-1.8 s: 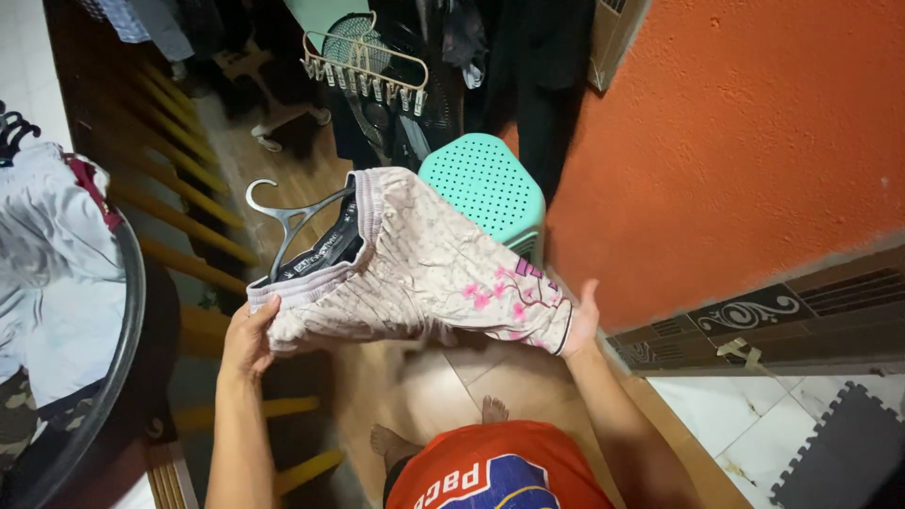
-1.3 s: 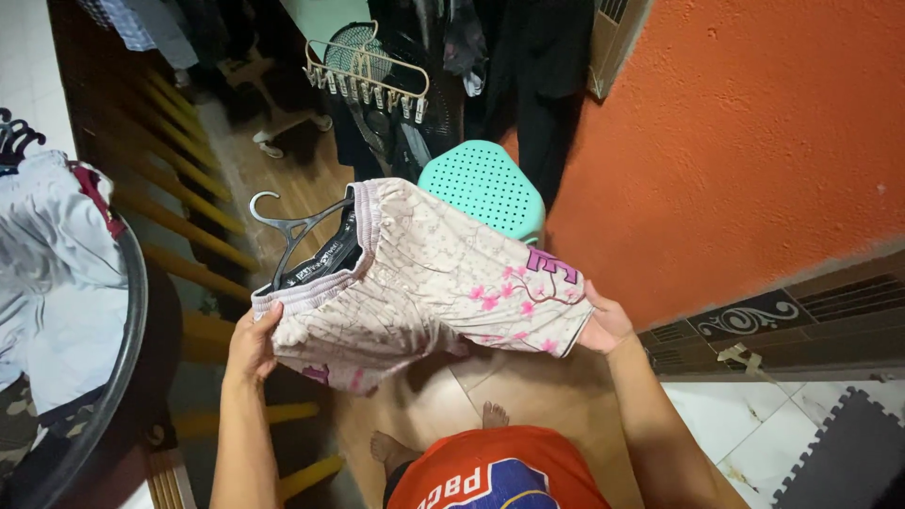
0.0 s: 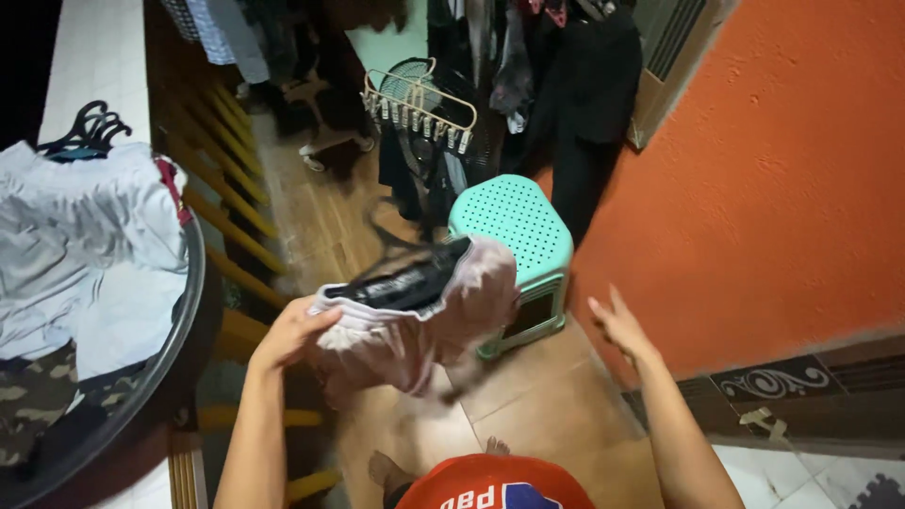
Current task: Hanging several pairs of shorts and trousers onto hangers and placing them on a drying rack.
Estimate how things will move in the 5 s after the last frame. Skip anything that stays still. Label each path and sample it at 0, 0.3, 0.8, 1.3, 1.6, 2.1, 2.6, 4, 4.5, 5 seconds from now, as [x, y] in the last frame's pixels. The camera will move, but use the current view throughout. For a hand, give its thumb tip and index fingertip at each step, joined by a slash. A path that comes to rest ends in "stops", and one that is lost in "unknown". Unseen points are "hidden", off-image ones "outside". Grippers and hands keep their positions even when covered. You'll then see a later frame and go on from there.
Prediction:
pink floral shorts on black hanger: [417, 318] [404, 319] [428, 341] [407, 303] [397, 260] [337, 113] outside outside outside outside
left hand: [339, 312]/[354, 301] [343, 325]/[359, 314] [327, 331]/[343, 320] [319, 301]/[335, 291] [294, 235]/[307, 229] [243, 93]/[240, 68] outside outside outside outside
right hand: [590, 301]/[608, 286] [513, 277]/[508, 250] [474, 270]/[467, 270] [467, 234]/[460, 226] [438, 165]/[430, 156] [325, 34]/outside outside outside outside outside

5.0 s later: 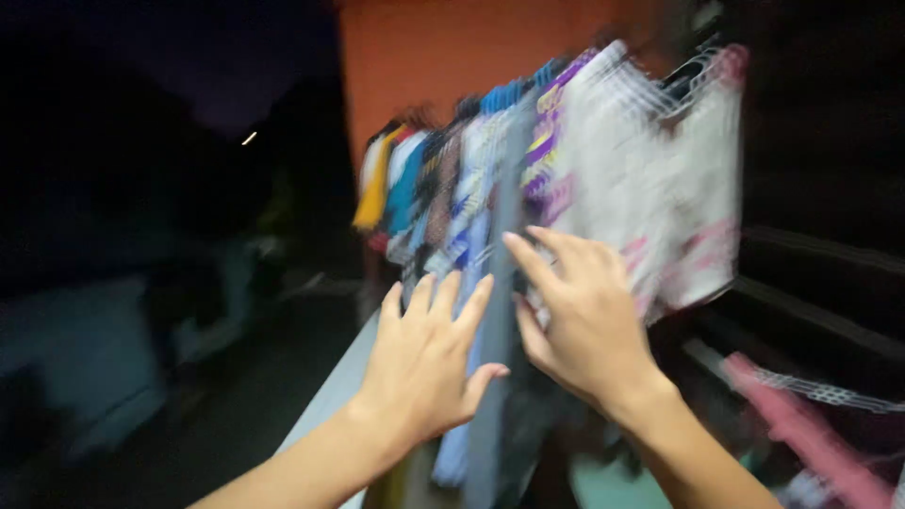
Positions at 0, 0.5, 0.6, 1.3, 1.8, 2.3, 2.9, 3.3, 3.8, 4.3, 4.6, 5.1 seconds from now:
left hand: [500, 368]/[483, 270] outside outside outside outside outside unknown
right hand: [518, 303]/[506, 234] outside outside outside outside outside unknown

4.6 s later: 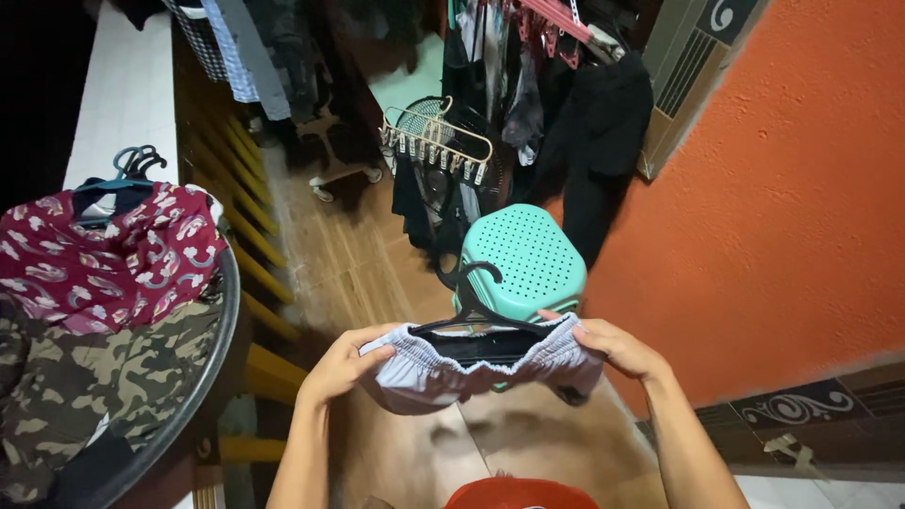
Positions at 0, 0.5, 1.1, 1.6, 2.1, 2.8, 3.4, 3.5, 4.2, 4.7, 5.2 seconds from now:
pale blue shorts on black hanger: [484, 368] [490, 374] [482, 376] [490, 381] [524, 309] [482, 320] [504, 326] [503, 329] [487, 331] [486, 337] [484, 340]
left hand: [393, 350]/[407, 330] [402, 346]/[414, 328] [409, 341]/[416, 343] [417, 343]/[427, 347] [394, 369]/[405, 310] [345, 346]/[393, 340] [385, 368]/[409, 357] [385, 373]/[406, 354] [350, 375]/[376, 356] [370, 400]/[374, 358] [365, 407]/[364, 356]
right hand: [573, 330]/[544, 325] [569, 345]/[554, 308] [543, 345]/[531, 341] [548, 340]/[539, 336] [666, 306]/[659, 300] [623, 298]/[607, 299] [629, 309]/[615, 309] [624, 311]/[610, 311] [621, 315]/[606, 319] [620, 320]/[606, 323] [620, 321]/[605, 326]

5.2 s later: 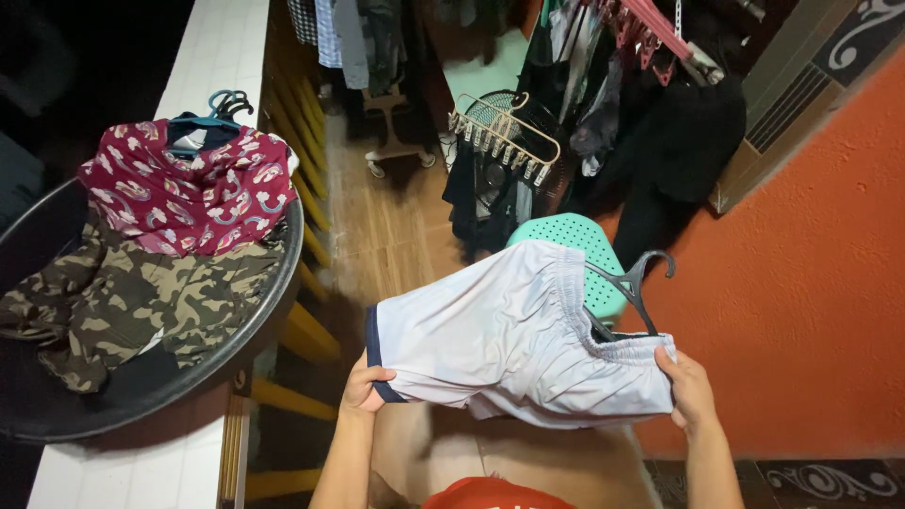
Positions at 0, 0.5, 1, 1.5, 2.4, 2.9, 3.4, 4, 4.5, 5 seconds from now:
pale blue shorts on black hanger: [516, 336] [515, 336] [536, 356] [507, 363] [486, 321] [510, 296] [454, 335] [463, 337] [478, 336] [477, 338]
left hand: [390, 375]/[397, 327] [387, 379]/[397, 328] [404, 366]/[414, 339] [430, 352]/[437, 303] [368, 332]/[384, 319] [348, 283]/[371, 277] [364, 327]/[379, 325] [351, 335]/[368, 332] stops
right hand: [659, 348]/[641, 350] [660, 347]/[643, 347] [621, 347]/[615, 345] [570, 347]/[563, 349] [601, 343]/[589, 307] [704, 281]/[648, 279] [570, 368]/[549, 357] [602, 349]/[565, 350] [631, 349]/[591, 342] [632, 353]/[593, 346]

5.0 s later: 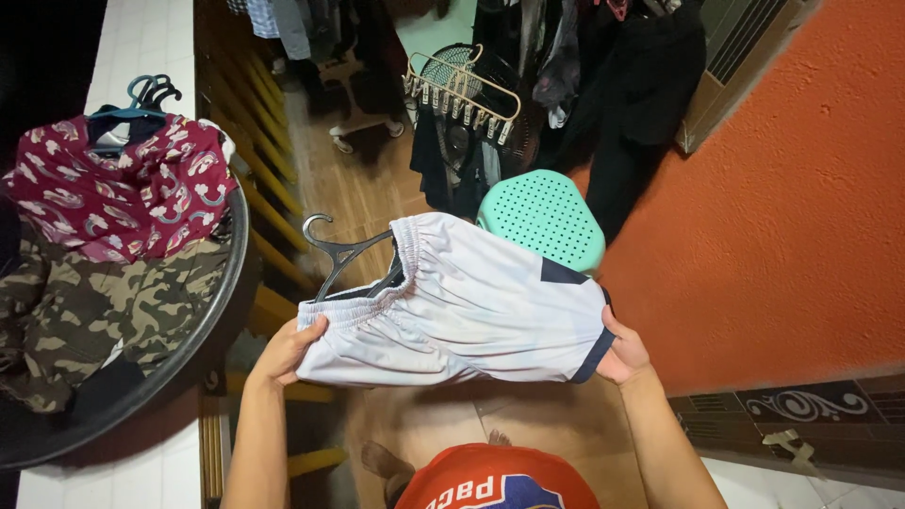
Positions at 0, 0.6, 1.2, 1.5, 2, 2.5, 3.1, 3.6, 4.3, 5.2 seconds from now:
pale blue shorts on black hanger: [450, 308] [445, 308] [401, 329] [435, 341] [420, 314] [387, 199] outside outside outside outside
left hand: [325, 319]/[345, 313] [322, 325]/[343, 317] [354, 335]/[373, 326] [347, 329]/[363, 322] [357, 313]/[366, 308] [292, 182]/[294, 183] [248, 12]/outside outside outside outside
right hand: [605, 305]/[568, 303] [600, 312]/[567, 312] [503, 265]/[496, 242] [481, 277]/[473, 273] [490, 254]/[486, 258] [463, 119]/[457, 122] outside outside outside outside

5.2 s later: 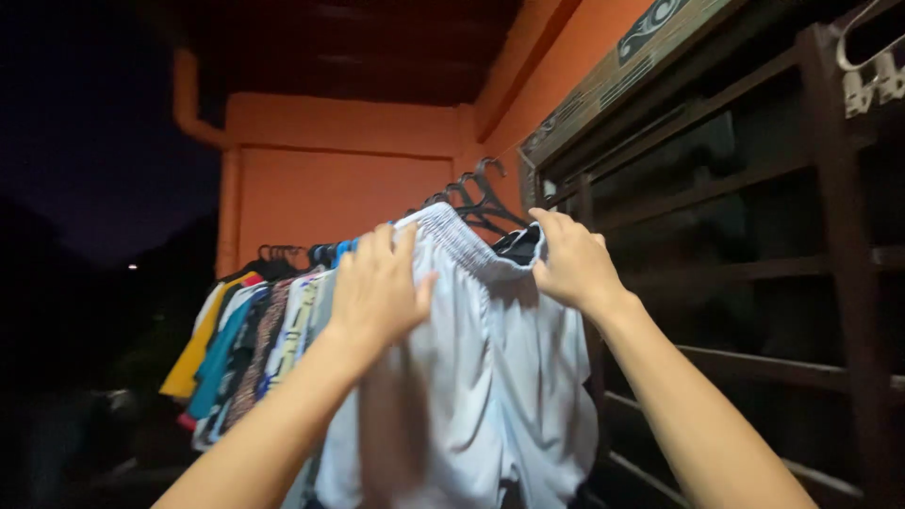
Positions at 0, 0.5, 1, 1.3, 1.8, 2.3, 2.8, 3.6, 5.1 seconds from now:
pale blue shorts on black hanger: [460, 368] [344, 420] [344, 420] [344, 420] [344, 420] [344, 420] [344, 420] hidden hidden
left hand: [429, 278]/[405, 228] outside unknown
right hand: [541, 264]/[536, 213] outside/[278, 497] unknown

